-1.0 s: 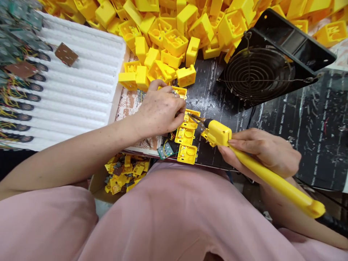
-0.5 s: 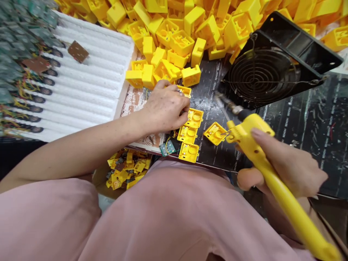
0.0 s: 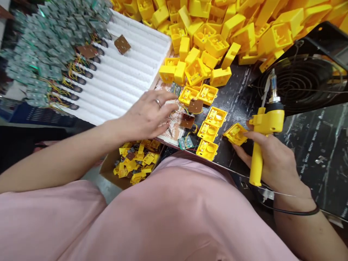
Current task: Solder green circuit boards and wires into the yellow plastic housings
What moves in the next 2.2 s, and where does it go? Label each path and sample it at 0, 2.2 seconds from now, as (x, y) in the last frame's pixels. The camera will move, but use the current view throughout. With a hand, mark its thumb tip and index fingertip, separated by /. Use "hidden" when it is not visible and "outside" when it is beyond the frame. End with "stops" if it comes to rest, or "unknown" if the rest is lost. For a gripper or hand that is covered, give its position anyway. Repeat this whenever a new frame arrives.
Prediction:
yellow soldering gun: (263, 134) (291, 186)
yellow plastic housing: (237, 135) (227, 134)
left hand: (168, 119)/(176, 109) (216, 122)/(214, 123)
right hand: (235, 144)/(241, 135) (263, 170)/(308, 159)

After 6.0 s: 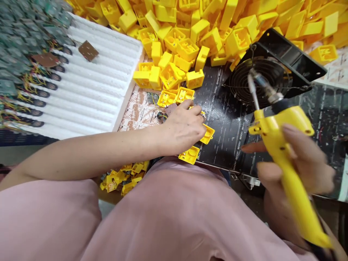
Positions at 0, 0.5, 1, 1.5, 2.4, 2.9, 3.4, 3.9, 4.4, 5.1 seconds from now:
yellow soldering gun: hidden (199, 79) (208, 84) (217, 99) (223, 98) (220, 102) (303, 137) (242, 146) (233, 143) (250, 139)
yellow plastic housing: (185, 95) (183, 95) (193, 104) (189, 108) stops
green circuit board with wires: hidden (172, 111) (182, 108) (198, 102) (190, 116) (185, 115) hidden hidden hidden hidden
left hand: (196, 127)/(189, 134) (146, 109)/(152, 109) (166, 116)/(166, 123) (186, 105)/(184, 109) (181, 105)/(183, 110) (189, 94)/(193, 101) (183, 107)/(182, 110) stops

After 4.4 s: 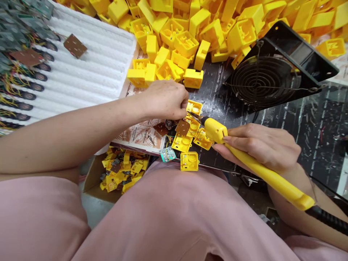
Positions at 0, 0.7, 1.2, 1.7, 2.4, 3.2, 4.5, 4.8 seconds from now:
yellow soldering gun: (237, 149) (256, 145) (259, 144) (256, 147) (229, 143) hidden hidden (248, 152)
yellow plastic housing: (182, 142) (182, 142) (182, 142) (182, 142) (182, 142) (182, 142) (63, 232) hidden
yellow plastic housing: (191, 126) (191, 126) (191, 126) (191, 126) (191, 126) (191, 126) (108, 199) hidden
yellow plastic housing: (194, 109) (194, 109) (194, 109) (194, 109) (194, 109) (194, 109) (61, 224) hidden
brown-backed circuit board with wires: (182, 128) (182, 128) (182, 128) (182, 128) (182, 128) (182, 128) (80, 215) hidden
left hand: (180, 110)/(178, 110) (181, 109)/(180, 110) (185, 101)/(184, 107) (175, 100)/(178, 103) (182, 103)/(181, 103) (183, 103)/(183, 101) (100, 183)/(92, 182) (96, 188)/(106, 192)
right hand: (217, 148)/(227, 151) (232, 140)/(260, 113) (234, 139)/(253, 122) (232, 140)/(250, 120) (208, 135)/(218, 138) unknown

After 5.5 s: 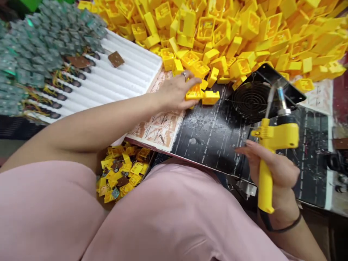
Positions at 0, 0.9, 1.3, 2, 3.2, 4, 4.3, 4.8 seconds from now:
yellow soldering gun: (270, 149) (229, 132) (229, 137) (232, 99) (227, 105) (216, 96) (218, 73) (214, 79)
yellow plastic housing: hidden (187, 135) (185, 139) (187, 142) stops
yellow plastic housing: hidden (208, 138) (212, 139) (204, 148) stops
yellow plastic housing: hidden (163, 110) (163, 110) hidden (161, 110) (171, 125) (170, 128) (170, 128)
yellow plastic housing: hidden (183, 111) (183, 111) (184, 117) (174, 128) (171, 133) stops
yellow plastic housing: hidden (200, 115) (200, 115) (198, 124) (193, 127) stops
yellow plastic housing: hidden (204, 105) (204, 105) (214, 115) (209, 132) stops
yellow plastic housing: hidden (170, 94) (170, 94) (170, 94) (170, 94) (170, 94) (171, 95) (177, 105)
yellow plastic housing: hidden (191, 94) (191, 94) (191, 94) (191, 94) (205, 110) (205, 117) (205, 117)
yellow plastic housing: hidden (206, 89) (206, 89) (206, 89) (206, 89) (206, 89) (204, 88) (198, 100)
left hand: (194, 102)/(198, 83) (178, 139)/(191, 140) (181, 144)/(187, 131) (191, 124)/(192, 109) (175, 139)/(173, 121) (174, 114)/(163, 117) (175, 99)/(171, 87) (180, 108)/(180, 98)
right hand: (241, 149)/(235, 143) (210, 141)/(214, 134) (204, 149)/(209, 140) (215, 112)/(212, 105) (205, 120)/(206, 112) (205, 110)/(203, 104) (199, 95)/(204, 85) (195, 104)/(198, 89)

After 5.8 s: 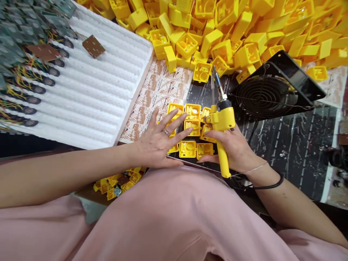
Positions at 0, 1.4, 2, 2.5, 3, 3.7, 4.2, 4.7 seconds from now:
yellow soldering gun: (222, 129) (243, 130) (242, 132) hidden hidden (233, 176) (239, 174) (239, 171)
yellow plastic housing: (204, 151) (213, 154) stops
yellow plastic housing: (171, 129) (183, 124) stops
yellow plastic housing: (172, 146) (181, 141) stops
yellow plastic housing: (192, 128) (199, 128) stops
yellow plastic housing: (175, 111) (189, 107) stops
yellow plastic housing: (208, 115) (220, 119) stops
brown-backed circuit board with wires: (94, 46) (134, 61) (206, 132) hidden hidden hidden hidden hidden
left hand: (183, 161)/(193, 127) (163, 98)/(156, 87) (197, 123)/(197, 122) (174, 124)/(176, 126) (168, 140)/(170, 142) (169, 145)/(171, 147) (171, 143)/(168, 147) (171, 141)/(167, 145)
right hand: (197, 157)/(199, 133) (216, 137)/(216, 128) (204, 138)/(210, 137) unknown

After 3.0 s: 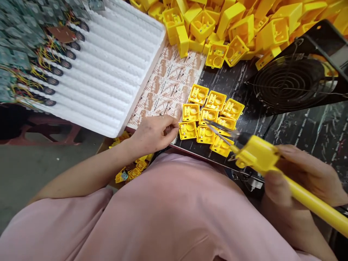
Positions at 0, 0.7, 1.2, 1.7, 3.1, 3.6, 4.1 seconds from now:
yellow soldering gun: hidden (242, 170) (250, 167) (251, 163) hidden hidden (258, 139)
brown-backed circuit board with wires: (62, 34) (62, 34) (62, 34) (62, 34) (62, 34) (62, 33) (193, 123)
left hand: (174, 128)/(176, 131) (175, 134)/(177, 137) (177, 132)/(174, 137) (178, 130)/(173, 134) (179, 126)/(180, 129) (67, 33)/(67, 28) (192, 119)/(188, 120)

